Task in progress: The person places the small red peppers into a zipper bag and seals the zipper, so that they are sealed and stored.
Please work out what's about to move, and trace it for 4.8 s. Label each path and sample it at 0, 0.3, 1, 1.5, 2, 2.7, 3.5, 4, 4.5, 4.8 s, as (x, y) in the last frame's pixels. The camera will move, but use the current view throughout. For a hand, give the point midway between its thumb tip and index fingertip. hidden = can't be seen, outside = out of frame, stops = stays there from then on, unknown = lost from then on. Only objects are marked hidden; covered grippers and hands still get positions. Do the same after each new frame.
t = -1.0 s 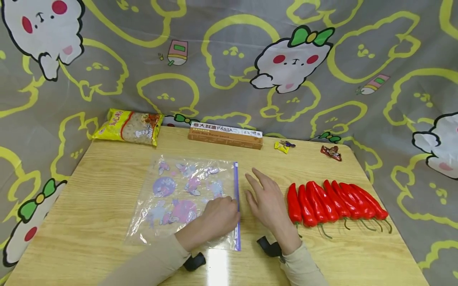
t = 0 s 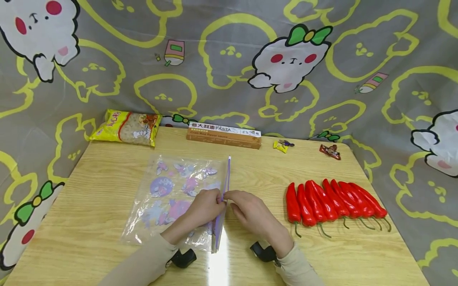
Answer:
clear printed zipper bag: (177, 202) (175, 201) (168, 198) (162, 198) (161, 199) (163, 200) (158, 204) stops
red pepper: (293, 203) (293, 203) (293, 203) (293, 203) (287, 202) (227, 208) (183, 212) (184, 216) stops
red pepper: (306, 205) (306, 205) (306, 205) (306, 205) (306, 205) (306, 205) (306, 205) (306, 205) (287, 206) (287, 206)
left hand: (229, 205) (215, 200) (200, 196) (203, 194) (205, 194) (209, 197) stops
right hand: (236, 199) (234, 202) (230, 205) (275, 197) (295, 209) (249, 209) (210, 214) (262, 197) (304, 213) (304, 214)

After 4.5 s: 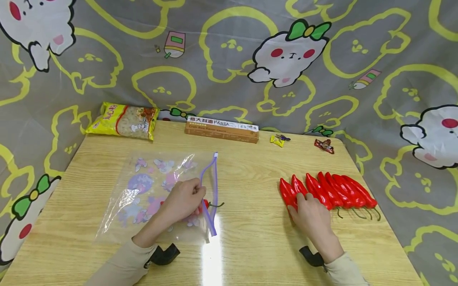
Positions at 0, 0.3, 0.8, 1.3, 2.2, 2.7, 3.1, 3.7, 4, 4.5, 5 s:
red pepper: (289, 196) (289, 197) (245, 189) (210, 189) (195, 190) (191, 189) stops
red pepper: (301, 189) (301, 189) (301, 189) (301, 189) (301, 189) (299, 193) (298, 194) (276, 188) (243, 182) (213, 178) (193, 178)
right hand: (301, 204) (301, 205) (256, 193) (223, 188) (216, 191) (288, 183) (313, 202) (290, 193) (261, 186) (230, 180) (212, 181)

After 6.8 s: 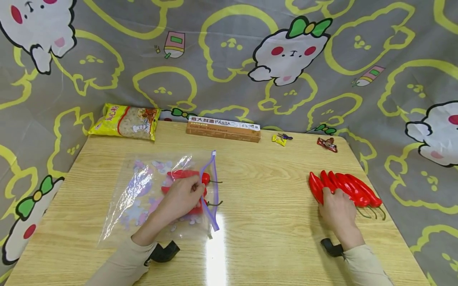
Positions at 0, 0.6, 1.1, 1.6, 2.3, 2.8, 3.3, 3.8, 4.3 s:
red pepper: (317, 189) (298, 185) (230, 204) (203, 216) (187, 224) stops
red pepper: (329, 183) (329, 183) (329, 183) (329, 183) (329, 183) (329, 183) (319, 187) stops
right hand: (330, 199) (312, 189) (248, 200) (225, 204) (214, 215) (248, 193) (332, 183) (333, 193) (332, 192)

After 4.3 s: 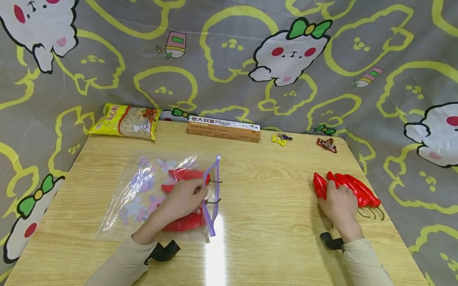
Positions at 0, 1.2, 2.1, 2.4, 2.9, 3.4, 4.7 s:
red pepper: (321, 188) (223, 203) hidden hidden hidden hidden hidden
red pepper: (333, 180) (333, 180) (333, 180) (333, 180) (340, 186) (336, 184) (203, 190)
right hand: (332, 192) (220, 199) (242, 189) (307, 177) (353, 197) (346, 193) (214, 188)

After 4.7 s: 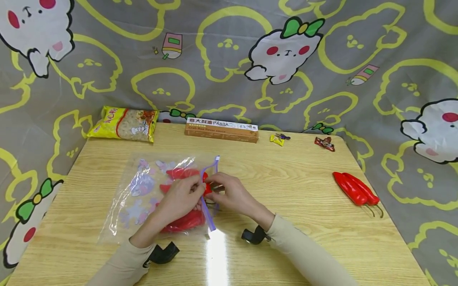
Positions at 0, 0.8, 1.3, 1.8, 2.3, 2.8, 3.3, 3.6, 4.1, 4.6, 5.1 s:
red pepper: (351, 189) (351, 189) (351, 189) (343, 188) (306, 175) (222, 179) (197, 182) (183, 186) hidden hidden hidden
red pepper: (364, 188) (364, 188) (364, 188) (364, 188) (364, 188) (364, 188) (364, 188) (364, 188) (364, 188) (364, 188) (351, 186)
right hand: (213, 188) (248, 176) (349, 179) (360, 196) (318, 177) (241, 181) (215, 179) (209, 181) (242, 174) (356, 171) (368, 192)

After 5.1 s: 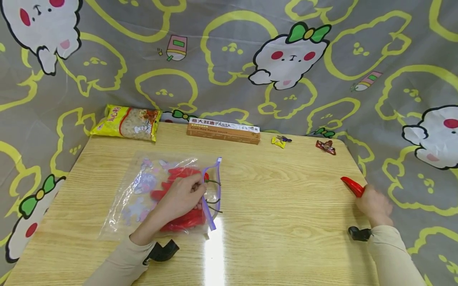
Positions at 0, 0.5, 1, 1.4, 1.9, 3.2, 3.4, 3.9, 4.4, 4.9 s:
clear printed zipper bag: (163, 196) (163, 197) (164, 196) (165, 197) (165, 196) (185, 206) (190, 209) (194, 209) (210, 205) (229, 179)
red pepper: (354, 188) (337, 175) (249, 188) (221, 193) (199, 189) hidden hidden hidden hidden hidden
left hand: (212, 189) (212, 189) (213, 190) (214, 191) (214, 191) (235, 213) (239, 222) (244, 267) (228, 254) (189, 170)
right hand: (368, 196) (346, 179) (262, 192) (237, 195) (214, 189) (254, 190) (255, 192) (259, 190) (275, 182) (302, 159)

